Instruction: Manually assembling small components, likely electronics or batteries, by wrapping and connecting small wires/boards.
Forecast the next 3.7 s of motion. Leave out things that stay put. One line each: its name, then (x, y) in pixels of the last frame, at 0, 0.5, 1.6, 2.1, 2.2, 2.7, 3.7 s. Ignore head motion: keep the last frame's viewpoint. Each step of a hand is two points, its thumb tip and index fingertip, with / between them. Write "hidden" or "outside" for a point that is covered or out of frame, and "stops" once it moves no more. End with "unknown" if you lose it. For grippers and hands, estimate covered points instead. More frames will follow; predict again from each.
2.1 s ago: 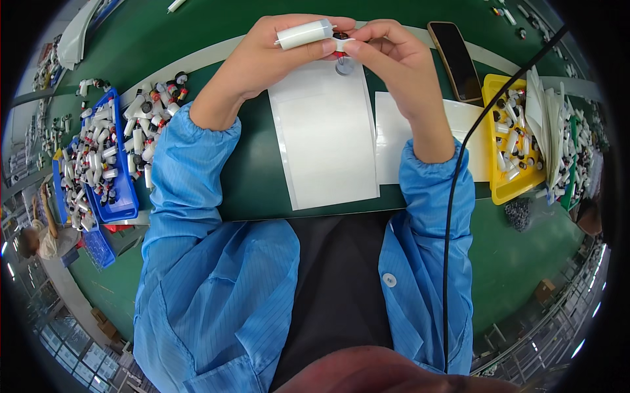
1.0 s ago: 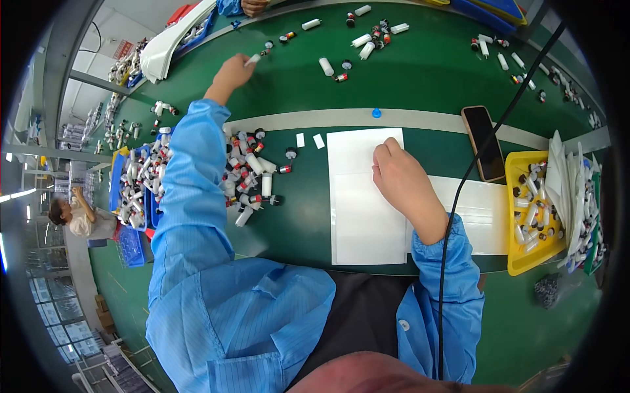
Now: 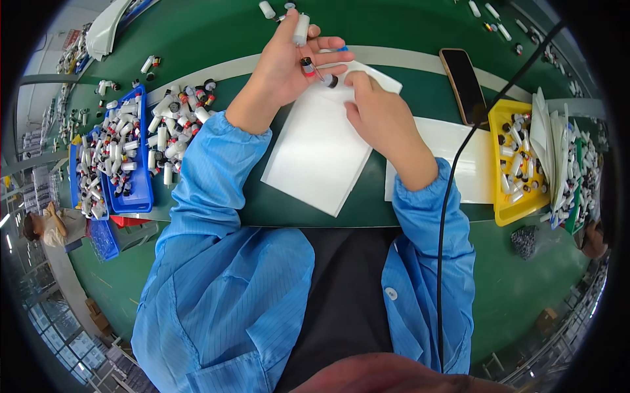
white cartridge with wired battery: (301, 29) (272, 18) (344, 22) (365, 37) (373, 43) (394, 58) (152, 50)
white cartridge with wired battery: (267, 10) (267, 10) (267, 10) (267, 10) (267, 10) (267, 10) (216, 22)
small white sticker: hidden hidden (377, 54) (359, 68) (361, 68) (363, 67) hidden
left hand: (294, 14)/(318, 38) (281, 0)/(307, 13) (349, 53)/(359, 29) (352, 68)/(368, 46) (352, 68)/(369, 46) (358, 69)/(373, 43) (225, 22)/(208, 34)
right hand: (357, 99)/(356, 84) (365, 85)/(371, 63) (382, 68)/(388, 53) (373, 70)/(370, 62) (374, 69)/(370, 61) (374, 61)/(378, 42) (363, 107)/(361, 98)

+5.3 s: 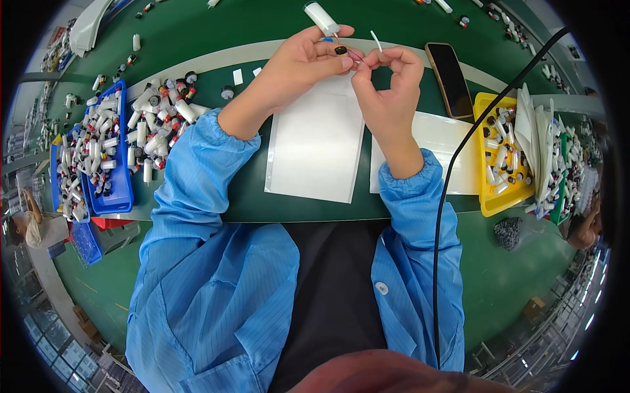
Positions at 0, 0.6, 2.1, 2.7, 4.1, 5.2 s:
white label sheet: (315, 138) (315, 138) (316, 121) (314, 122) (315, 138) (315, 138)
white cartridge with wired battery: (321, 19) (326, 22) (151, 27) hidden hidden hidden
white cartridge with wired battery: hidden hidden (146, 3) outside (316, 22) (330, 49)
small white sticker: (376, 40) (362, 58) hidden hidden hidden hidden
small white sticker: hidden hidden hidden hidden (364, 40) (352, 73)
left hand: (346, 60)/(351, 33) (341, 61)/(355, 32) (151, 28)/(143, 17) outside (339, 60)/(347, 38) (349, 78)/(360, 61)
right hand: (360, 68)/(385, 50) (376, 63)/(376, 55) (357, 101)/(354, 95) (357, 103)/(357, 89) (348, 75)/(371, 52) (360, 72)/(363, 65)

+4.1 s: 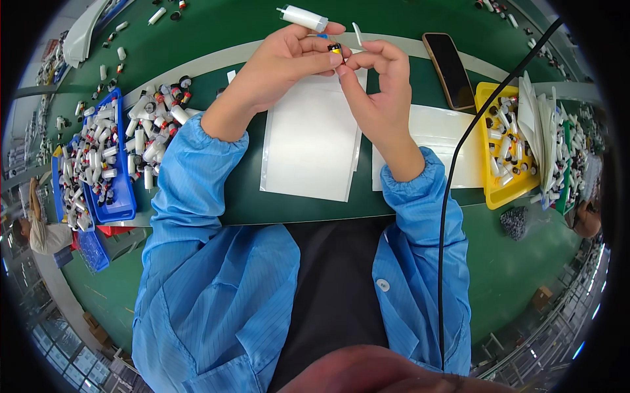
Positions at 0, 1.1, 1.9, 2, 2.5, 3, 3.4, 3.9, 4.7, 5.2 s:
white label sheet: (313, 136) (313, 136) (314, 118) (313, 119) (313, 118) (313, 134) stops
white cartridge with wired battery: (304, 19) (318, 49) outside (154, 12) stops
white cartridge with wired battery: hidden hidden (136, 28) (136, 28) (133, 23) outside (309, 6) (299, 10) (326, 31) (326, 41)
small white sticker: (357, 33) (347, 68) hidden hidden hidden hidden hidden hidden hidden hidden
small white sticker: hidden hidden hidden hidden hidden (377, 37) (374, 27) (380, 28) (346, 63) (346, 62)
left hand: (333, 56)/(340, 33) (345, 74)/(355, 56) (231, 11)/outside (205, 10)/outside (132, 26)/(130, 31) outside (299, 7)/(346, 14) (343, 48)/(349, 23) (341, 61)/(348, 40) (344, 67)/(354, 48)
right hand: (344, 71)/(366, 46) (355, 67)/(358, 60) (368, 93)/(363, 82) (366, 92)/(362, 82) (366, 97)/(369, 87) (346, 89)/(376, 53) (345, 73)/(377, 38) (356, 65)/(384, 38) (358, 66)/(358, 60) (357, 64)/(357, 59)

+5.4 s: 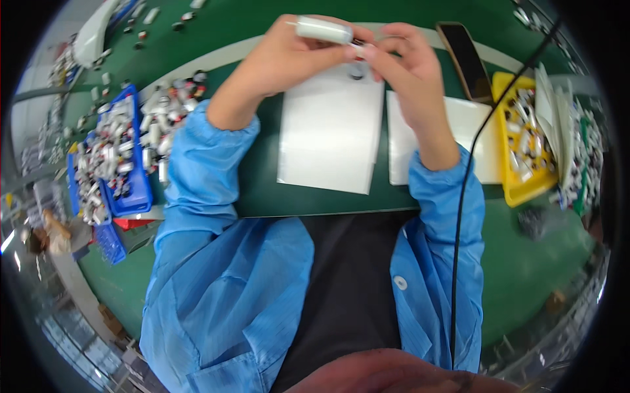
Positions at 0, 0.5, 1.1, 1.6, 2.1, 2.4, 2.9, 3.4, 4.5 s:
white label sheet: (331, 128) (323, 111) (333, 108) (332, 110) (336, 112) stops
white cartridge with wired battery: (323, 30) outside hidden hidden (110, 69) stops
white cartridge with wired battery: hidden hidden (135, 45) (155, 5) (347, 33) (344, 35) (341, 20) (321, 2) outside
left hand: (356, 55)/(365, 38) (180, 24)/(179, 8) (138, 38)/(133, 40) outside (302, 15)/(309, 16) (305, 22)/(310, 17) (296, 2)/(309, 4) (300, 4)/(337, 19) (330, 30)/(341, 4)
right hand: (372, 54)/(380, 32) (360, 63)/(364, 52) (386, 47)/(383, 46) (308, 102)/(306, 86) (315, 108)/(307, 92) (315, 108)/(310, 91) (344, 44)/(373, 19) (357, 37)/outside (354, 37)/(371, 10)

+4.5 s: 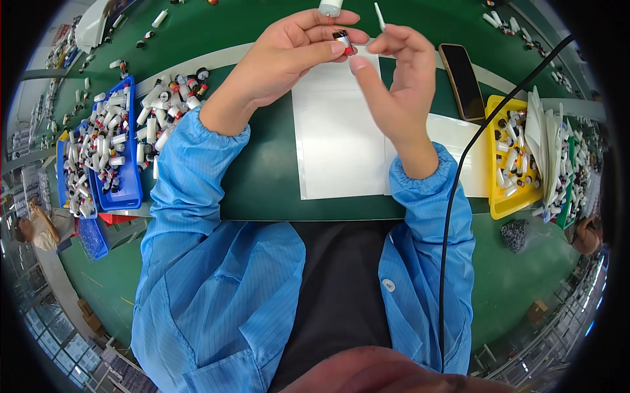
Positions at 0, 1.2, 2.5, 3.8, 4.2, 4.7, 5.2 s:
white cartridge with wired battery: (331, 7) (360, 24) (147, 27) (147, 27) (147, 27) hidden hidden
bunch of white wired cartridges: hidden hidden hidden (220, 13) (164, 98) (174, 98) hidden
white cartridge with wired battery: hidden hidden hidden hidden hidden (170, 42) outside
small white sticker: (379, 17) (344, 54) hidden hidden hidden hidden hidden
left hand: (340, 45)/(352, 19) (345, 61)/(356, 35) (143, 6)/(139, 12) (208, 20)/(207, 12) (154, 101)/(158, 81) (176, 41)/(167, 36) outside
right hand: (362, 54)/(382, 30) (362, 54)/(360, 49) (350, 73)/(358, 71) (332, 76)/(340, 77) (330, 76)/(336, 78) (317, 105)/(315, 96) (319, 110)/(318, 102)

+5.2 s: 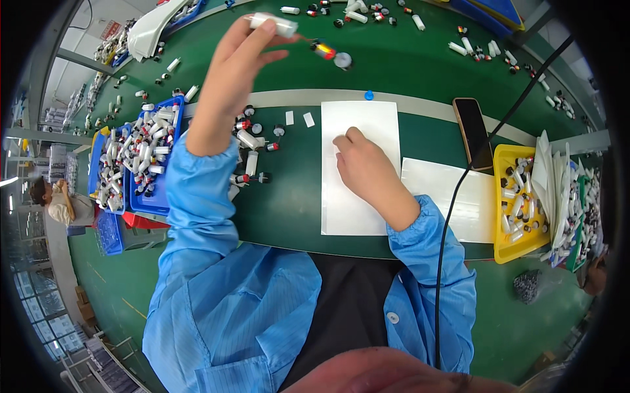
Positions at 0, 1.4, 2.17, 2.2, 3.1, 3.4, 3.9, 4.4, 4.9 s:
white cartridge with wired battery: (274, 26) (367, 68) (352, 63) (351, 63) (362, 81) (354, 84) (344, 98) hidden hidden
small white sticker: hidden (406, 79) (405, 78) (406, 78) (373, 106) (375, 107) hidden hidden hidden
left hand: (268, 25)/(283, 22) (375, 82)/(390, 84) (371, 103)/(378, 77) (371, 104)/(377, 76) (372, 110)/(385, 91) (372, 110)/(383, 93) (323, 78)/(330, 62) (297, 21)/(301, 12) outside
right hand: (345, 157)/(345, 149) (380, 119)/(403, 92) (380, 116)/(404, 90) (380, 115)/(405, 90) (385, 107)/(384, 103) (382, 108)/(385, 102) (371, 126)/(371, 114) (362, 153)/(359, 138) (360, 156)/(362, 150)

